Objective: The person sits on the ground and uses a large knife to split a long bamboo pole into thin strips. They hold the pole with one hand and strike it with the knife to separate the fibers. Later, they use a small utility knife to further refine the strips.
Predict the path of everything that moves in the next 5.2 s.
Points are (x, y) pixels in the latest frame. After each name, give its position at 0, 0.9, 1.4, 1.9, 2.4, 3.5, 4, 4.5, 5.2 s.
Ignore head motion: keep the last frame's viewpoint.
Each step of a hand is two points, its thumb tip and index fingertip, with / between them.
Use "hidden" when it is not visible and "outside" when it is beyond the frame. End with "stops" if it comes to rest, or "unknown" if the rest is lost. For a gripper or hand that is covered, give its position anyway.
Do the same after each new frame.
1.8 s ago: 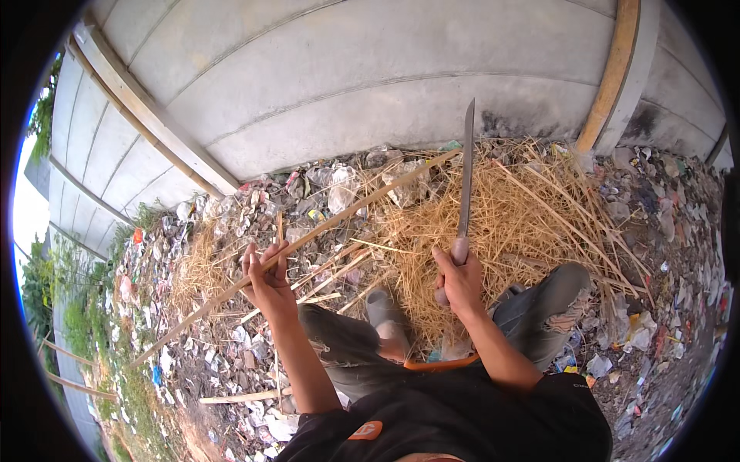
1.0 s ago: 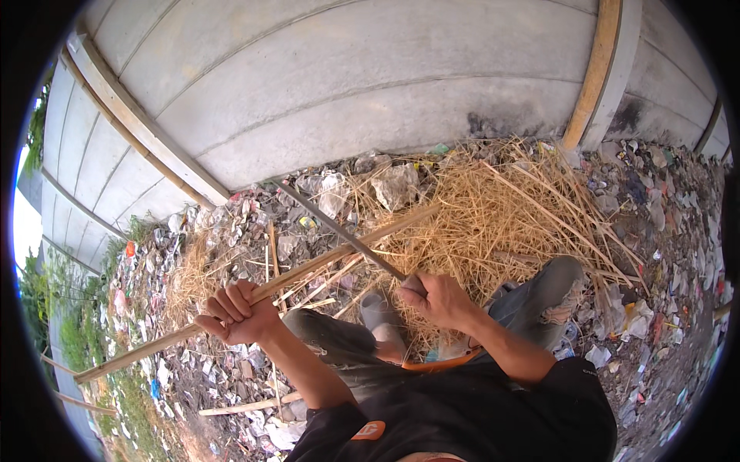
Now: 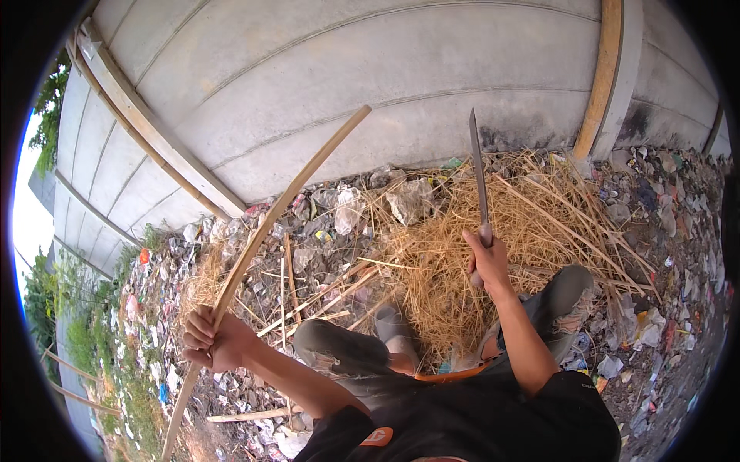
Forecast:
long bamboo strip: (245, 260) (442, 189) (334, 177) (311, 191) (320, 169) (350, 165) (336, 172) (333, 183) (298, 200)
machete with wooden handle: (482, 202) (506, 158) (432, 159) (416, 180) (396, 233) (412, 242) (410, 264) (456, 179) (476, 241)
left hand: (178, 351)/(206, 352) (396, 237)/(425, 245) (285, 189)/(314, 131) (243, 151)/(282, 154) (236, 105)/(282, 116) (278, 119)/(322, 119) (264, 126)/(302, 126) (261, 138)/(297, 140) (286, 198)/(311, 205)
right hand: (468, 234)/(471, 248) (438, 186)/(457, 188) (411, 239)/(427, 225) (421, 251)/(442, 256) (424, 274)/(428, 302) (435, 273)/(441, 301) (423, 298)/(430, 317) (431, 250)/(420, 264) (481, 265)/(484, 287)

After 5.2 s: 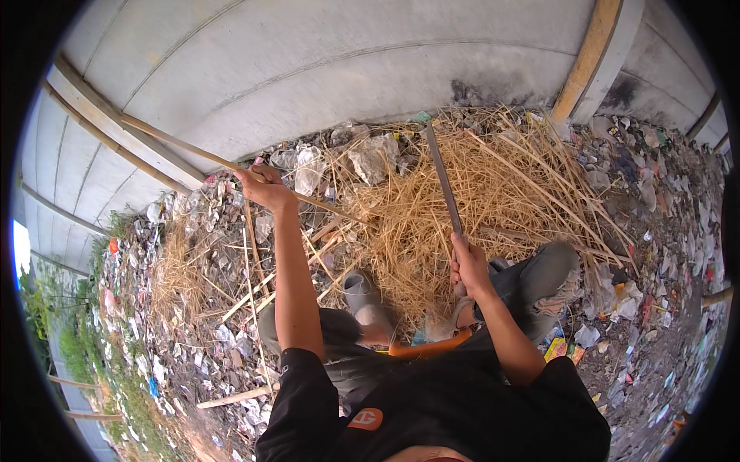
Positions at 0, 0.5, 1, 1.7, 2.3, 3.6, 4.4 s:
long bamboo strip: (245, 172) (265, 170) (274, 162) (266, 165) (268, 164) (267, 169) (280, 159)
machete with wooden handle: (451, 208) (426, 236) (466, 151) (417, 280) (447, 189) (371, 205) (386, 275)
left hand: (231, 173)/(261, 176) (246, 170)/(282, 182) (267, 162)/(300, 177) (262, 167)/(294, 180) (265, 164)/(295, 180) (261, 173)/(291, 189) (272, 164)/(302, 174)
right hand: (456, 235)/(460, 260) (434, 266)/(438, 287) (452, 200)/(429, 238) (417, 285)/(418, 302) (421, 258)/(409, 268) (392, 243)/(398, 269) (395, 289)/(401, 299)

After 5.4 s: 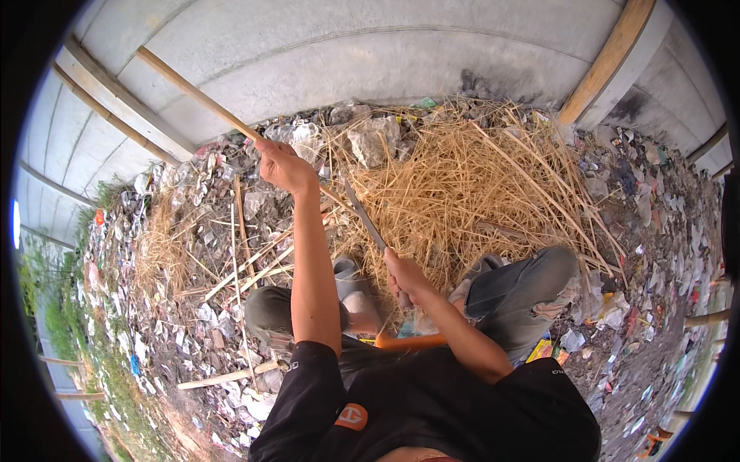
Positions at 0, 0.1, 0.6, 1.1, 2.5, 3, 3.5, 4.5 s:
long bamboo strip: (260, 140) (256, 143) (247, 144) (251, 141) (211, 236) (242, 240) (243, 208) (275, 149)
machete with wooden handle: (377, 238) (361, 205) (382, 258) (347, 210) (432, 203) (463, 198) (430, 223) (398, 229)
left hand: (250, 144)/(284, 159) (247, 146)/(280, 161) (241, 146)/(271, 140) (243, 143)/(275, 157) (99, 332)/(123, 309) (111, 331)/(132, 322) (197, 210)/(243, 214) (270, 146)/(296, 168)
right hand: (389, 248)/(392, 273) (377, 233)/(379, 259) (392, 269)/(393, 291) (363, 256)/(371, 272) (434, 227)/(438, 249) (457, 221)/(454, 243) (423, 257)/(427, 267) (414, 259)/(413, 286)

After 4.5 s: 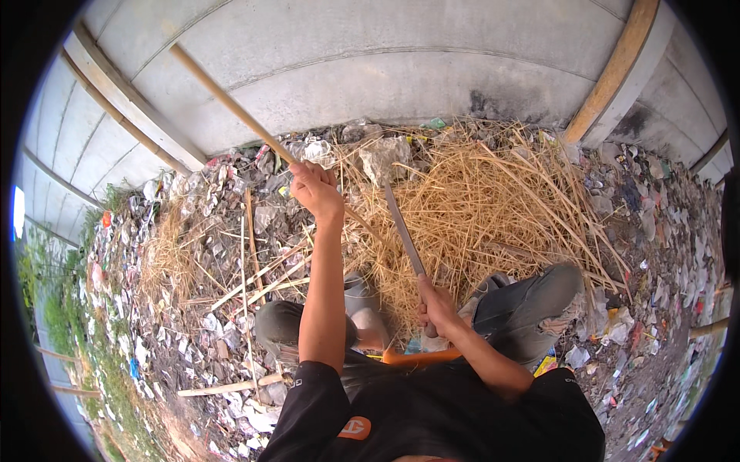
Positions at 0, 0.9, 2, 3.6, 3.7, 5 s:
long bamboo strip: (294, 164) (312, 156) (314, 152) (248, 222) (247, 226) (297, 159)
machete with wooden handle: (409, 246) (424, 234) (403, 289) (419, 282) (420, 279) (437, 220)
left hand: (289, 161)/(313, 184) (294, 155)/(325, 167) (291, 155)/(316, 164) (183, 212)/(216, 223) (181, 220)/(214, 229) (290, 161)/(316, 180)
right hand: (424, 275)/(423, 301) (427, 282)/(419, 298) (416, 292)/(417, 309) (425, 291)/(420, 305) (426, 292)/(422, 306) (425, 276)/(417, 291)

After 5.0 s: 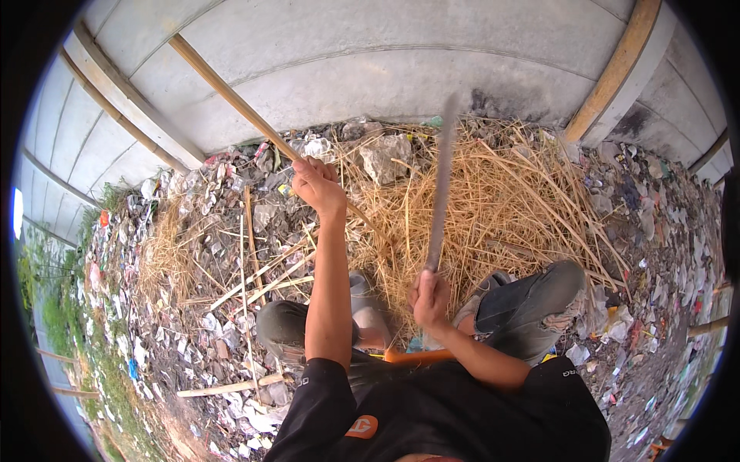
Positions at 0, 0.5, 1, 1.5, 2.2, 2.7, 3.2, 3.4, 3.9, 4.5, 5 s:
long bamboo strip: (296, 159) (275, 194) (289, 176) (284, 192) (290, 178) (311, 161) (291, 177) (302, 162) (300, 163) (310, 146) (313, 142)
machete with wooden handle: (438, 219) (472, 200) (505, 164) (405, 236) (390, 247) (614, 136) (531, 155) (402, 250) (432, 230) (401, 265) (403, 256)
left hand: (289, 161)/(316, 181) (256, 192)/(287, 202) (279, 178)/(307, 188) (254, 185)/(292, 203) (287, 182)/(312, 188) (305, 165)/(328, 182) (280, 176)/(305, 194) (291, 164)/(314, 183) (287, 164)/(311, 184) (306, 146)/(324, 167) (305, 141)/(326, 164)
right hand: (427, 276)/(419, 291) (439, 268)/(420, 272) (468, 228)/(445, 236) (405, 256)/(410, 276) (404, 301)/(412, 308) (598, 191)/(531, 188) (528, 204)/(493, 226) (429, 286)/(422, 306) (435, 279)/(431, 297) (423, 284)/(423, 311) (432, 281)/(426, 302)

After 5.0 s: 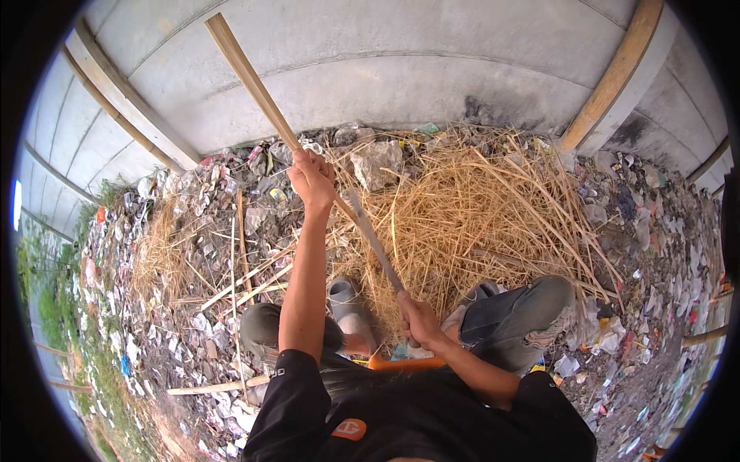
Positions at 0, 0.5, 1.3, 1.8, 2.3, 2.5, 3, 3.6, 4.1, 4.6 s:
long bamboo strip: (298, 150) (299, 150) (271, 181) (223, 244) (216, 290) (219, 289) (217, 287) (211, 267) (215, 274) (232, 256)
machete with wooden handle: (386, 266) (393, 253) (390, 288) (390, 283) (400, 266) (407, 258) (376, 229) (446, 220) (448, 238) (385, 236)
left hand: (290, 149)/(311, 171) (291, 149)/(313, 168) (255, 175)/(282, 187) (139, 252)/(185, 248) (81, 371)/(111, 347) (81, 373)/(109, 353) (89, 392)/(113, 373) (105, 388)/(118, 364) (103, 368)/(124, 349) (146, 289)/(190, 276)
right hand: (414, 292)/(409, 313) (407, 290)/(408, 310) (397, 306)/(400, 328) (388, 297)/(398, 310) (395, 294)/(403, 310) (413, 284)/(411, 306) (396, 278)/(407, 284) (446, 248)/(448, 268) (447, 260)/(446, 282) (396, 276)/(403, 296)

